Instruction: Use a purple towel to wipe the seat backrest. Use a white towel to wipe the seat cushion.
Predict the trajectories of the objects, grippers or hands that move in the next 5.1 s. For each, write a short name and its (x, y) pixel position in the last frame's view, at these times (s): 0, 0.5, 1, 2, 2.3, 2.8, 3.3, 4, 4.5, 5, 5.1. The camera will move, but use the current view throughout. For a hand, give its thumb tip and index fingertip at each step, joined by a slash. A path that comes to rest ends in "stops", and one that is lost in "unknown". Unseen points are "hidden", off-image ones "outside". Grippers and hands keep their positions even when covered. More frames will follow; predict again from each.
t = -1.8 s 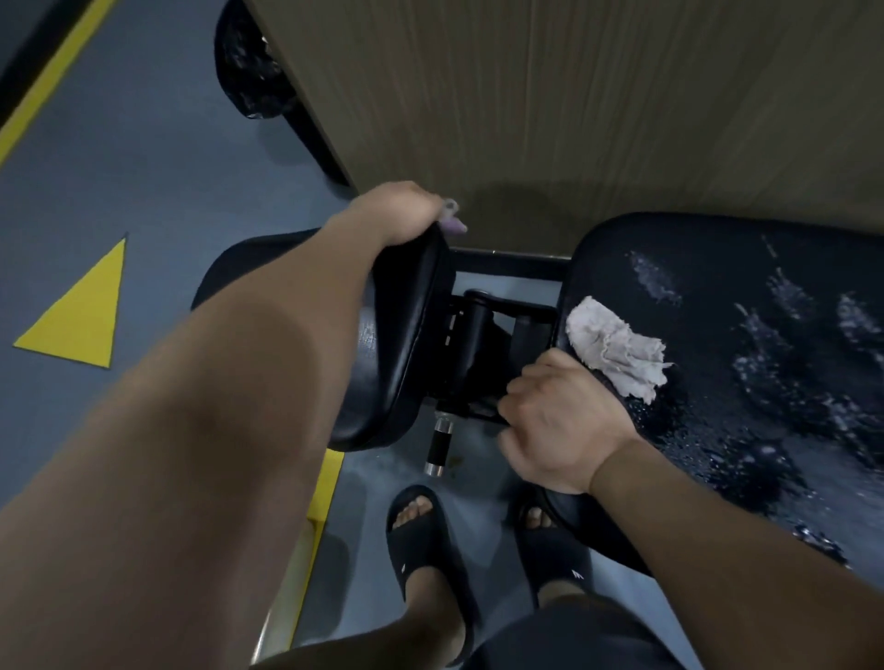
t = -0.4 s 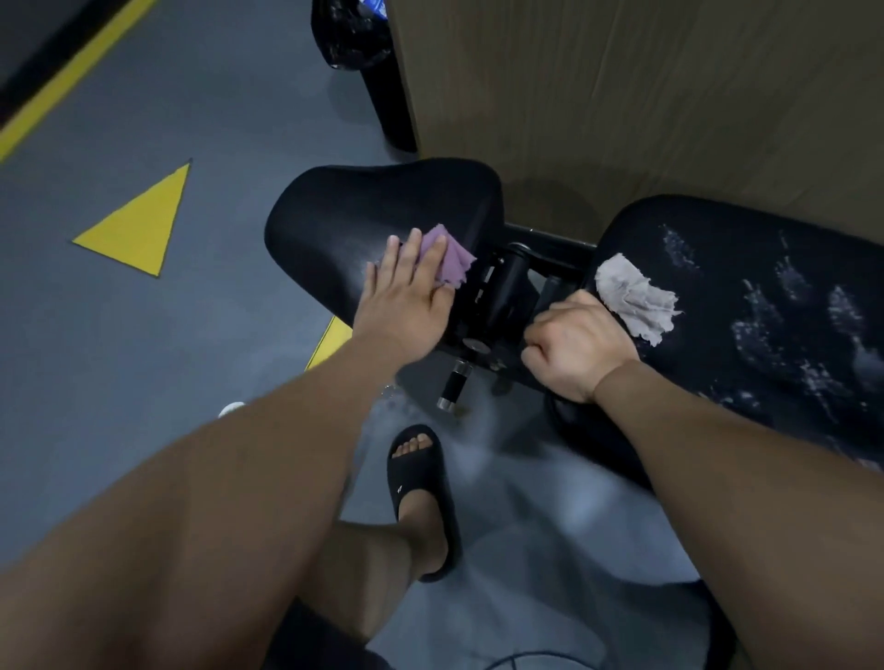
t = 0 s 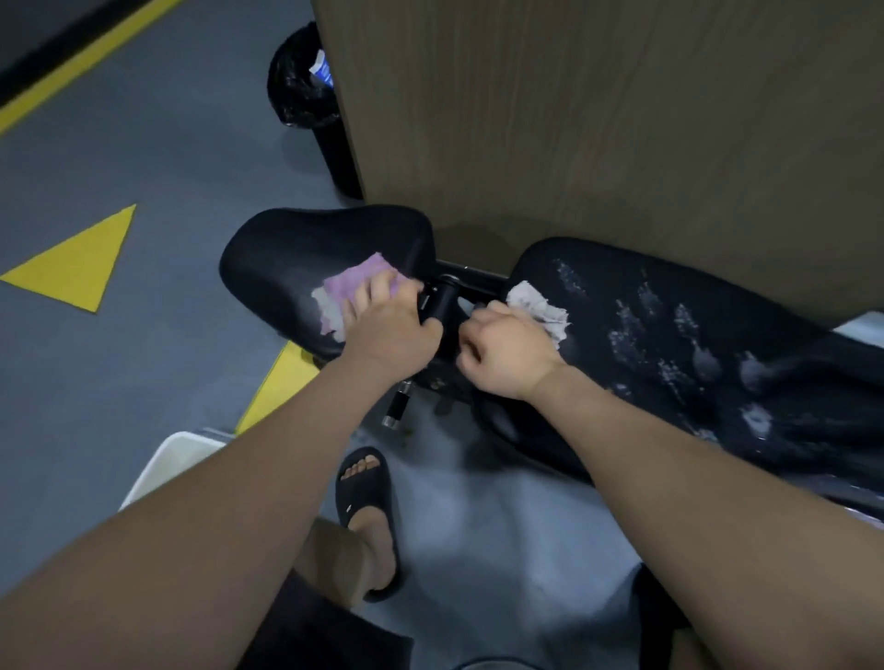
white towel: (539, 312) (536, 323) (576, 350) (539, 396) (519, 395) (513, 378) (515, 359) (554, 413) (551, 386) (558, 393) (561, 400)
left hand: (430, 317)/(420, 282) (479, 329)/(471, 345) (560, 340)/(549, 345) (530, 408)/(529, 397) (528, 421)/(541, 382) (531, 392)/(523, 354) (531, 372)/(527, 334) (579, 446)/(571, 400) (566, 412)/(574, 375) (570, 406)/(560, 382) (566, 405)/(563, 393)
right hand: (463, 349)/(475, 351) (554, 318)/(563, 322) (610, 346)/(614, 334) (589, 396)/(592, 395) (599, 393)/(600, 395) (596, 422)/(598, 375) (598, 431)/(595, 374) (607, 438)/(619, 365) (604, 443)/(614, 363) stops

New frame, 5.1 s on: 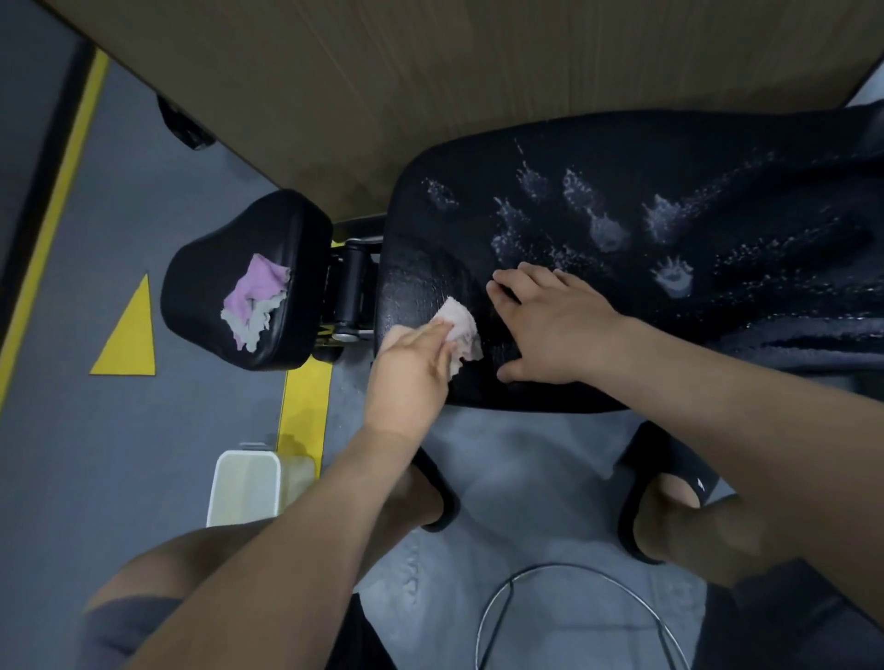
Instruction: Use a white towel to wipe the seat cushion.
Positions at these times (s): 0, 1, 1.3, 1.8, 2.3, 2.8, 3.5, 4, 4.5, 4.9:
white towel: (454, 333) (445, 294) (420, 228) (401, 224) (428, 190) (458, 190) (451, 175) (463, 136) (483, 147) (493, 185)
left hand: (444, 341)/(446, 328) (461, 348)/(452, 297) (455, 260)/(423, 225) (441, 248)/(409, 219) (453, 227)/(436, 186) (475, 241)/(465, 191) (458, 218)/(457, 172) (469, 167)/(466, 129) (479, 175)/(489, 141) (446, 234)/(498, 181)
right hand: (493, 369)/(491, 272) (492, 367)/(493, 265) (491, 368)/(497, 263) (493, 364)/(499, 259) (495, 359)/(494, 255) (498, 355)/(494, 255) (506, 335)/(519, 231) (505, 333)/(516, 225) stops

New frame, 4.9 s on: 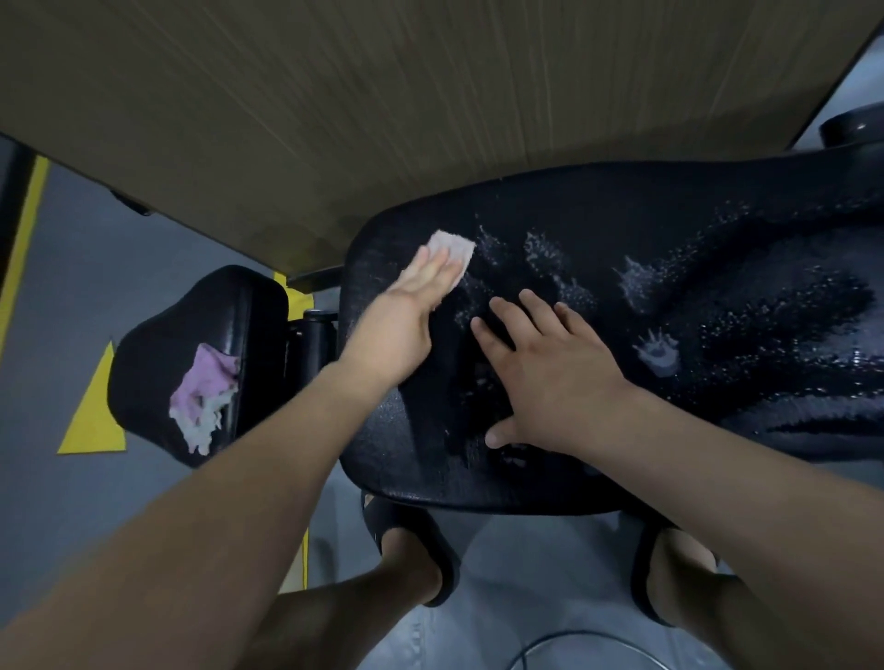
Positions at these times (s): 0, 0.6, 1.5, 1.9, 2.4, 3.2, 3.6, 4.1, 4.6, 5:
white towel: (449, 256) (437, 311) (371, 316) (407, 297) (430, 320) (450, 410) (479, 475) (475, 456) (484, 478) (466, 482)
left hand: (405, 312)/(454, 251) (381, 380)/(441, 309) (354, 387)/(373, 308) (386, 368)/(410, 289) (387, 404)/(436, 321) (413, 488)/(453, 395) (445, 522)/(472, 456) (505, 516)/(492, 459) (459, 513)/(488, 466) (439, 532)/(465, 472)
right hand: (476, 430)/(475, 302) (477, 431)/(475, 304) (478, 431)/(477, 302) (481, 428)/(479, 300) (480, 425)/(472, 298) (513, 436)/(505, 332) (517, 434)/(509, 334) (516, 435)/(509, 336) (519, 435)/(513, 345) (546, 423)/(529, 348)

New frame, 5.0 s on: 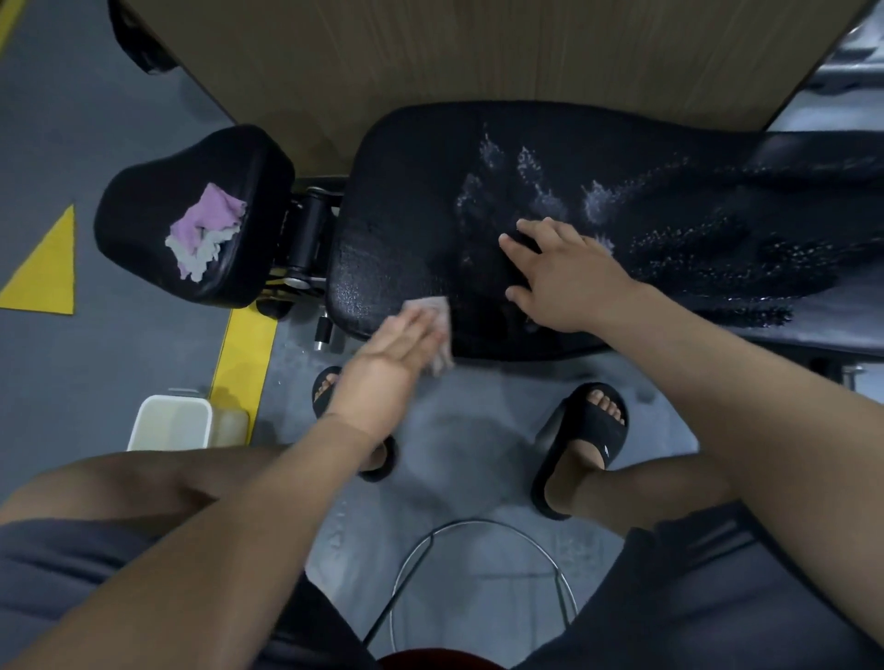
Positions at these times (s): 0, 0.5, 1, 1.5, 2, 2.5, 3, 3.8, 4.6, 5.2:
white towel: (431, 329) (436, 248) (471, 194) (481, 126) (499, 109) (423, 257) (340, 273) (347, 218) (371, 136) (369, 143)
left hand: (402, 360)/(431, 324) (439, 276)/(440, 229) (459, 224)/(484, 172) (472, 148)/(489, 108) (484, 134)/(511, 95) (404, 288)/(437, 244) (349, 289)/(349, 267) (336, 206)/(349, 212) (369, 129)/(376, 151) (364, 132)/(376, 131)
right hand: (506, 282)/(505, 228) (495, 291)/(504, 223) (495, 288)/(515, 203) (503, 274)/(519, 189) (505, 261)/(517, 179) (490, 259)/(498, 222) (421, 250)/(444, 202) (418, 237)/(445, 190) stops

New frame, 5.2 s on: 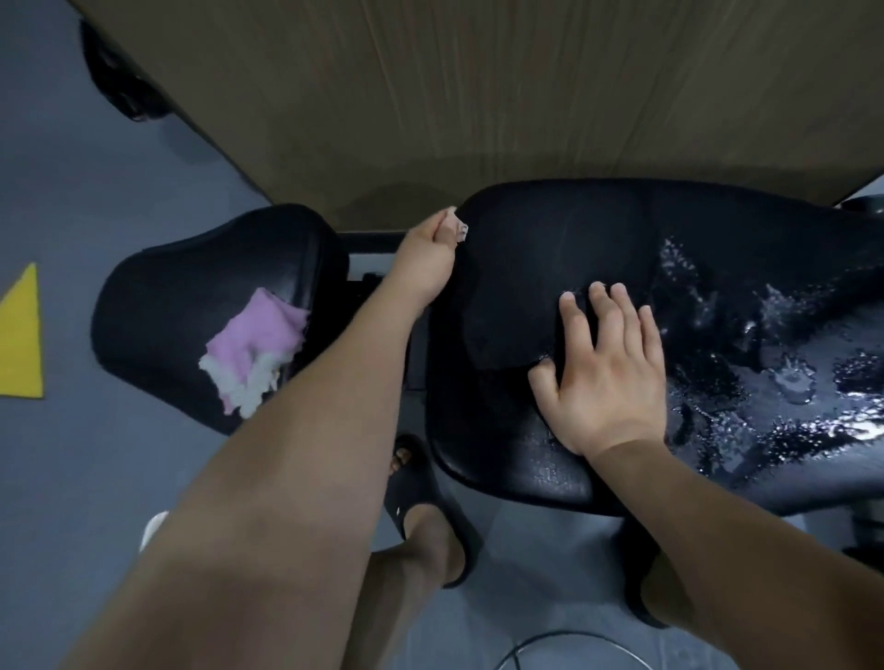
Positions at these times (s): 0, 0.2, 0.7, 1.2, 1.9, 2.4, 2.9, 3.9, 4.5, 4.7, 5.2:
white towel: (454, 227) (442, 277) (437, 408) (528, 504) (602, 529) (455, 476) (437, 360) (600, 175) (668, 186) (723, 192) (757, 199)
left hand: (453, 218)/(459, 210) (440, 270)/(450, 251) (428, 402)/(446, 389) (525, 502)/(545, 488) (588, 518)/(607, 524) (460, 495)/(452, 459) (435, 363)/(416, 328) (588, 177)/(608, 196) (679, 177)/(660, 201) (730, 184)/(698, 210) (764, 187)/(734, 211)
right hand: (550, 356)/(580, 295) (550, 357)/(580, 297) (549, 360)/(576, 296) (608, 461)/(604, 392) (653, 488)/(643, 419) (658, 477)/(653, 405) (601, 397)/(615, 327) (587, 395)/(601, 315) stops

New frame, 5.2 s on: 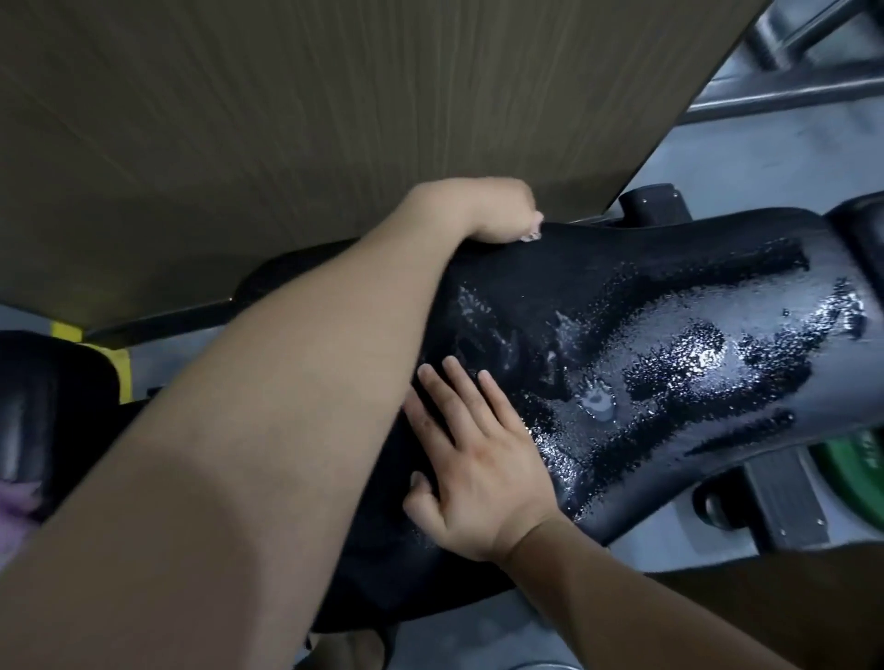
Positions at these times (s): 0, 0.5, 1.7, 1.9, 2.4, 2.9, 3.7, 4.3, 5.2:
white towel: (533, 227) (477, 220) (412, 258) (459, 289) (368, 378) (350, 476) (307, 435) (396, 522) (458, 581)
left hand: (533, 216)/(519, 239) (471, 220)/(447, 236) (369, 272)/(424, 223) (405, 297)/(482, 254) (329, 445)/(382, 369) (322, 557)/(361, 458) (299, 524)/(309, 416) (413, 608)/(405, 495) (415, 600)/(428, 607)
right hand: (419, 476)/(412, 385) (419, 473)/(413, 379) (421, 471)/(414, 382) (421, 471)/(414, 381) (419, 470)/(415, 383) (420, 467)/(416, 384) (442, 493)/(422, 420) (546, 508)/(512, 473) (477, 521)/(465, 467)

